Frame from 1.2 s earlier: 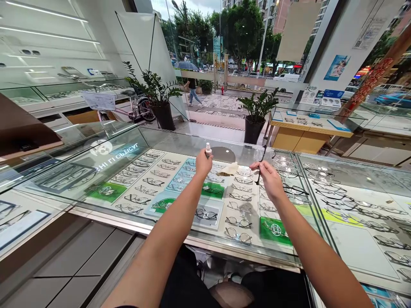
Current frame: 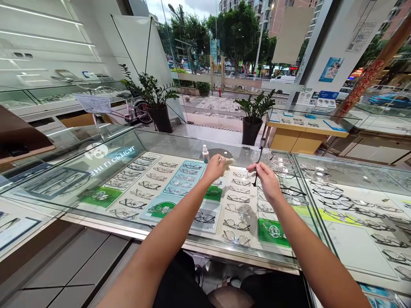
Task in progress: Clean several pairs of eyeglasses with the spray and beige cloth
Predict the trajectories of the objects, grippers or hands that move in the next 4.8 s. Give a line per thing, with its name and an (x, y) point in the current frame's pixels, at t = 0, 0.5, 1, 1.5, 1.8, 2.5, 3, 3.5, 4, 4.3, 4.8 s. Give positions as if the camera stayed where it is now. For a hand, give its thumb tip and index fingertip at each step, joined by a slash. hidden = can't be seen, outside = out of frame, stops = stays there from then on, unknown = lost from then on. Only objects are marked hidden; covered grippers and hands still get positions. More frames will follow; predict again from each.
beige cleaning cloth: (226, 162) (229, 163) (237, 172) (238, 177) (237, 176) (241, 162) (240, 164) (246, 160) stops
black-framed eyeglasses: (258, 166) (257, 165) (254, 167) (254, 167) (251, 168) (249, 168) (246, 169) stops
left hand: (224, 159)/(224, 161) (228, 153)/(228, 157) (239, 163)/(233, 165) (242, 164)/(236, 170) (241, 162)/(235, 167) (237, 156)/(232, 161) (243, 162)/(237, 158) (247, 165)/(245, 164) (245, 161)/(246, 167) (245, 162)/(240, 171) (246, 165)/(243, 167)
right hand: (256, 164)/(251, 171) (255, 164)/(249, 171) (253, 166)/(248, 172) (252, 167)/(246, 174) (250, 168)/(244, 175) (247, 169)/(241, 176) (244, 172)/(239, 179) (245, 171)/(239, 179) (241, 174)/(235, 182) stops

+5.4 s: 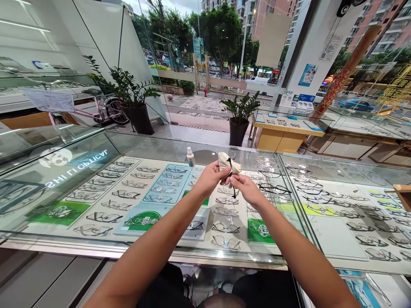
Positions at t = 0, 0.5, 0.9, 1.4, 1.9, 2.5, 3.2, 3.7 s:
beige cleaning cloth: (228, 163) (230, 163) (226, 167) (227, 166) (221, 173) (225, 192) (227, 186) (230, 185)
black-framed eyeglasses: (231, 174) (234, 172) (230, 175) (231, 174) (239, 171) (229, 183) (233, 181) (235, 179)
left hand: (233, 168)/(229, 170) (231, 166)/(231, 165) (227, 160)/(228, 169) (230, 163)/(231, 169) (219, 158)/(224, 169) (227, 192)/(218, 193) (230, 198)/(228, 194) (233, 196)/(226, 193)
right hand: (229, 178)/(226, 186) (233, 175)/(229, 182) (228, 179)/(225, 185) (229, 180)/(226, 185) (238, 173)/(234, 181) (239, 191)/(241, 195) (240, 186)/(241, 190) (242, 189)/(242, 192)

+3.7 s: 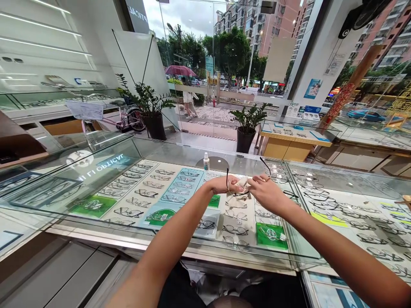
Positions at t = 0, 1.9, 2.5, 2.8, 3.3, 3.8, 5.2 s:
beige cleaning cloth: (242, 185) hidden (243, 175) (243, 174) (245, 175) stops
black-framed eyeglasses: (247, 181) (249, 168) stops
right hand: (253, 190)/(252, 193) (247, 166)/(243, 168) (248, 167)/(246, 171) (248, 168)/(249, 172) stops

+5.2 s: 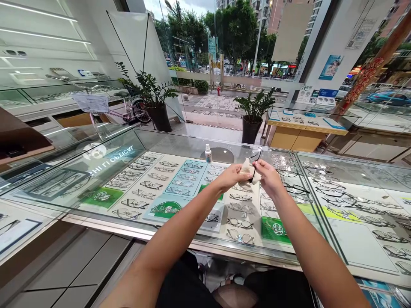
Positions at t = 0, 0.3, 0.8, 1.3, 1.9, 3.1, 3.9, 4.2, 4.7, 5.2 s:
beige cleaning cloth: (249, 172) (245, 172) (246, 171) (247, 171) (246, 172) (244, 170) (233, 166) (229, 170) hidden hidden
black-framed eyeglasses: (254, 164) (253, 166) (253, 165) (253, 165) (253, 165) (253, 164) (263, 160) (261, 161) (254, 170) (252, 149)
left hand: (255, 176)/(254, 174) (253, 168)/(251, 176) (253, 172)/(251, 174) (252, 175)/(250, 173) (251, 171)/(249, 173) (251, 163)/(252, 172) (238, 170)/(232, 171) (233, 170)/(229, 167) (254, 177)/(249, 159) (250, 147)/(237, 137)
right hand: (254, 163)/(255, 166) (252, 164)/(253, 169) (252, 164)/(253, 168) (252, 163)/(252, 167) (253, 163)/(252, 167) (252, 163)/(252, 167) (266, 157)/(266, 160) (267, 161)/(268, 165) (259, 167)/(258, 175) (263, 156)/(269, 142)

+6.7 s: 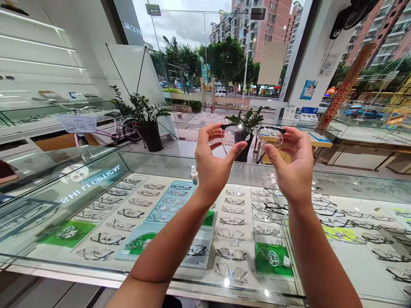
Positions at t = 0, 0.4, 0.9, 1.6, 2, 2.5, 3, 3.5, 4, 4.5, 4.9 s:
left hand: (246, 144)/(223, 125) (247, 145)/(222, 125) (246, 145)/(221, 123) (246, 143)/(224, 127) (246, 143)/(226, 129) (247, 144)/(226, 132) (247, 144)/(227, 133) (247, 145)/(227, 132) (247, 144)/(226, 132) stops
right hand: (266, 148)/(282, 128) (264, 148)/(276, 129) (262, 147)/(271, 131) (266, 146)/(282, 128) (267, 145)/(285, 126) (267, 146)/(285, 126) (267, 145)/(284, 127) (266, 145)/(284, 127) (265, 146)/(282, 128) (265, 146)/(281, 129) (261, 149)/(276, 134)

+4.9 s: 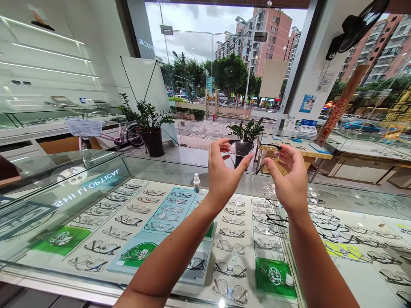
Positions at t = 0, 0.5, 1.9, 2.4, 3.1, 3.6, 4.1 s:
black-framed eyeglasses: (255, 150) (254, 150) (260, 152) (260, 154) (262, 171) (261, 172) (266, 162)
left hand: (251, 155)/(230, 141) (251, 156)/(230, 141) (254, 162)/(234, 142) (254, 163)/(233, 142) (254, 179)/(252, 148) (254, 179)/(255, 150) (252, 161)/(244, 146)
right hand: (266, 159)/(279, 146) (265, 159)/(278, 147) (293, 150)/(287, 147) (291, 150)/(286, 148) (267, 168)/(264, 169) (261, 173)/(260, 176) (267, 161)/(265, 165)

